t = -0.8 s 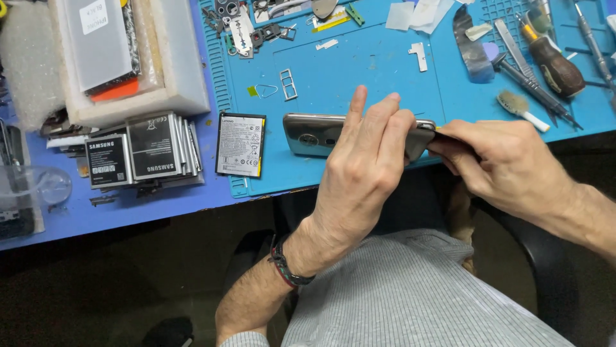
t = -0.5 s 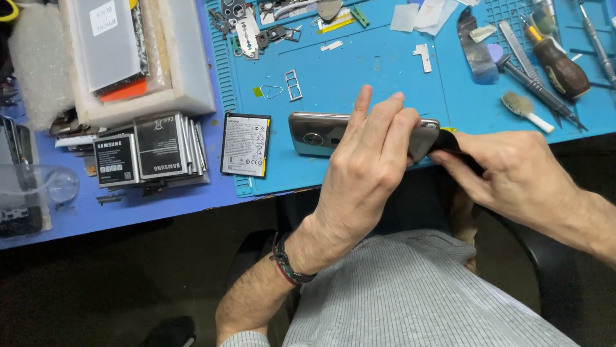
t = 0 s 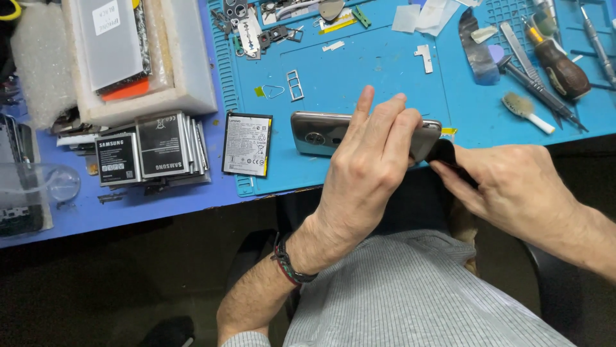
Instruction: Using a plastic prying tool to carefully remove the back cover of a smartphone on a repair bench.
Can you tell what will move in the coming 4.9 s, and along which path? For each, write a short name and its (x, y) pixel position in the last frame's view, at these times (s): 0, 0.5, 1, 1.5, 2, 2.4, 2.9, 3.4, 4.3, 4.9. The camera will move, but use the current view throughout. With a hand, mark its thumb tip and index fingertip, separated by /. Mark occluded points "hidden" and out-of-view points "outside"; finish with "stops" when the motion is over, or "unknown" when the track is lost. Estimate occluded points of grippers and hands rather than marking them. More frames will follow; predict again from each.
black plastic prying tool: (451, 160) (465, 175) (470, 125) (458, 140) (458, 141) (457, 139) (477, 142) (466, 131) (471, 138) (472, 147)
left hand: (409, 120)/(414, 119) (404, 119)/(413, 118) (415, 124)/(412, 119) (404, 125)/(414, 122) (405, 139)/(405, 122) (406, 130)/(401, 123) (385, 118)/(401, 133) (394, 119)/(402, 128) (395, 117)/(403, 126) (399, 119)/(404, 130)
right hand: (441, 169)/(446, 160) (450, 178)/(455, 170) (461, 133)/(461, 153) (449, 159)/(458, 149) (448, 155)/(437, 134) (445, 153)/(455, 150) (476, 142)/(471, 106) (458, 136)/(457, 126) (462, 132)/(455, 131) (461, 136)/(457, 134)

